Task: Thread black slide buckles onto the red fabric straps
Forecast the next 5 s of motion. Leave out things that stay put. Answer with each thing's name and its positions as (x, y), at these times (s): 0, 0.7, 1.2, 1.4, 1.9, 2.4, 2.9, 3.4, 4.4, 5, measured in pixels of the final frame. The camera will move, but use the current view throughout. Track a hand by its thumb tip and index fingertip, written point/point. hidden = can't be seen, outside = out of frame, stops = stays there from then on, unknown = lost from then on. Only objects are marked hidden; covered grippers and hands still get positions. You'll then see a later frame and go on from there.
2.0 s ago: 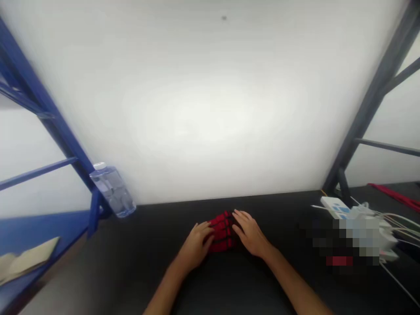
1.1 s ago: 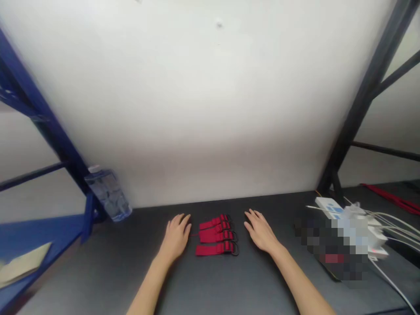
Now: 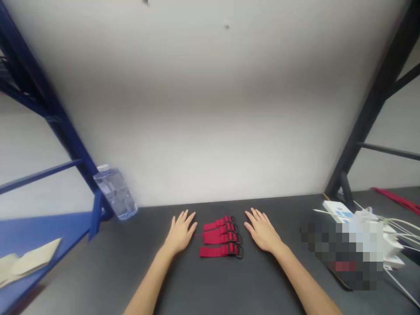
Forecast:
red fabric strap: (219, 251) (219, 251) (219, 251) (219, 251) (219, 251) (223, 250) (221, 250) (225, 245) (230, 242) (230, 242)
black slide buckle: (231, 249) (231, 249) (231, 249) (231, 249) (231, 249) (231, 248) (228, 247) (234, 241) (227, 241) (229, 242)
black D-ring: (240, 251) (240, 251) (240, 251) (240, 251) (240, 251) (240, 251) (236, 249) (245, 241) hidden hidden

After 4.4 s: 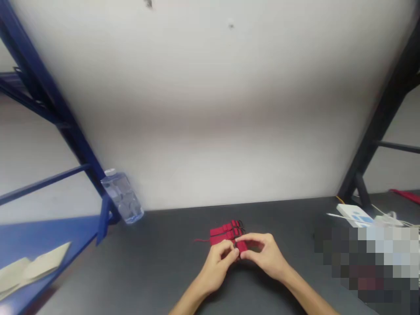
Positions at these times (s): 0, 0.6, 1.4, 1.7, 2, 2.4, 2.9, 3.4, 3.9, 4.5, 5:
red fabric strap: (239, 248) (240, 248) (240, 248) (240, 250) (244, 252) (243, 250) (237, 245) (236, 245) (233, 246) (236, 258) (239, 255)
black slide buckle: (236, 247) (238, 248) (240, 247) (240, 249) (242, 251) (240, 254) (233, 249) (230, 248) (226, 247) (238, 255) (233, 253)
black D-ring: hidden hidden hidden hidden hidden hidden hidden (251, 236) (261, 238) hidden hidden
left hand: (239, 249)/(236, 262) (242, 256)/(235, 257) (242, 255)/(243, 256) (242, 255)/(243, 257) (246, 259)/(244, 257) (242, 262)/(238, 257) (235, 254)/(233, 251) (231, 251)/(229, 250) (227, 251)/(225, 249) (238, 261)/(237, 256) (237, 259)/(237, 249)
right hand: (241, 256)/(238, 243) (243, 252)/(247, 245) (243, 253)/(248, 252) (241, 254)/(248, 252) (245, 252)/(244, 240) (254, 232)/(250, 241) (249, 238)/(247, 233) (251, 243)/(250, 233) (262, 243)/(258, 235) (244, 254)/(247, 256) (244, 254)/(252, 259)

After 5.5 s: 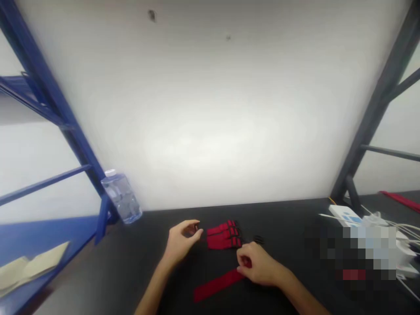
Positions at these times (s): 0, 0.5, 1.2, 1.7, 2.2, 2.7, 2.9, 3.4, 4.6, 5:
red fabric strap: (221, 283) (226, 283) (236, 277) (235, 280) (231, 279) stops
red fabric strap: (223, 243) (223, 243) (223, 243) (220, 244) (228, 246) (229, 246) (229, 247) (232, 246) (230, 245) (229, 242)
black D-ring: (241, 242) (241, 242) (240, 244) (240, 245) (240, 245) (244, 250) (244, 249) (246, 249) hidden hidden
left hand: (201, 231)/(200, 224) (199, 237)/(201, 229) (241, 294)/(240, 273) (240, 284)/(237, 272) (228, 247)/(225, 260) (230, 246)/(226, 255) (231, 247)/(228, 257) (232, 249)/(230, 259) (232, 255)/(225, 252) (231, 249)/(233, 252)
right hand: (241, 270)/(246, 271) (239, 260)/(245, 263) (241, 250)/(233, 242) (238, 251)/(236, 246) (238, 250)/(231, 238) (235, 256)/(229, 243) (234, 256)/(230, 244) (234, 257)/(231, 245) (235, 250)/(235, 245) (238, 247)/(237, 246)

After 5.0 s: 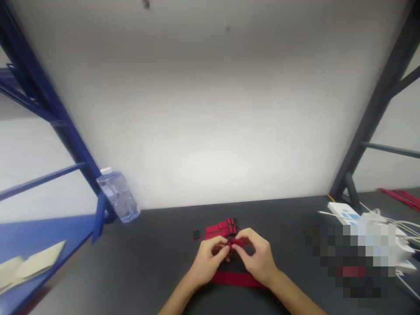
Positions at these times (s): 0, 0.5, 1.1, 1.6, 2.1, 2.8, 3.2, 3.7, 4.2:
red fabric strap: (231, 244) (231, 247) (230, 246) (230, 246) (232, 253) (232, 244) (224, 241) (207, 239) (206, 242)
black slide buckle: (230, 245) (230, 246) (231, 245) (231, 245) (232, 251) (225, 246) (218, 240) (206, 236) (209, 238)
black D-ring: hidden hidden hidden hidden hidden hidden hidden (254, 227) (256, 239)
left hand: (231, 248)/(233, 250) (229, 247)/(229, 251) (230, 247)/(231, 249) (232, 247)/(232, 250) (231, 252)/(233, 252) (225, 244)/(226, 246) (216, 239)/(216, 245) (203, 233)/(203, 240) (207, 237)/(207, 242)
right hand: (238, 245)/(237, 244) (238, 248)/(241, 252) (235, 246)/(235, 250) (234, 245)/(238, 250) (237, 242)/(240, 247) (240, 241)/(243, 236) (240, 243)/(242, 237) (253, 230)/(252, 222) (253, 243)/(253, 244)

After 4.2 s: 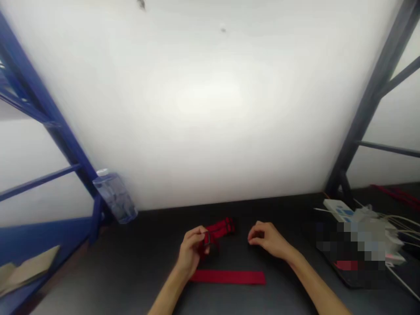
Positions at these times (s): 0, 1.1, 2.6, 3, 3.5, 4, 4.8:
red fabric strap: (228, 277) (228, 277) (228, 277) (228, 277) (228, 277) (230, 281) (226, 267)
red fabric strap: (205, 242) (229, 254) (231, 264) (232, 255) (230, 276) (230, 277) (226, 266)
black slide buckle: (207, 237) (226, 255) (186, 234) stops
left hand: (205, 236)/(205, 242) (225, 251)/(225, 254) (190, 238)/(190, 227) (224, 258)/(227, 245) (220, 277)/(219, 275) (215, 293)/(217, 273) (219, 247)/(213, 250)
right hand: (251, 242)/(251, 242) (234, 250)/(234, 252) (241, 257)/(248, 260) (238, 252)/(244, 256) (245, 285)/(244, 274) (249, 295)/(242, 273) (233, 237)/(225, 231)

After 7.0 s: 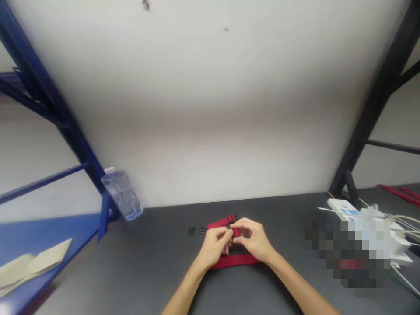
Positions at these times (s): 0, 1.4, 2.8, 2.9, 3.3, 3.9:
left hand: (233, 231)/(232, 244) (235, 235)/(234, 239) (233, 233)/(235, 237) (234, 234)/(236, 237) (235, 234)/(237, 236) (235, 241)/(236, 241)
right hand: (236, 239)/(232, 229) (235, 231)/(236, 227) (236, 232)/(237, 233) (236, 231)/(237, 232) (236, 233)/(233, 223) (240, 226)/(239, 233)

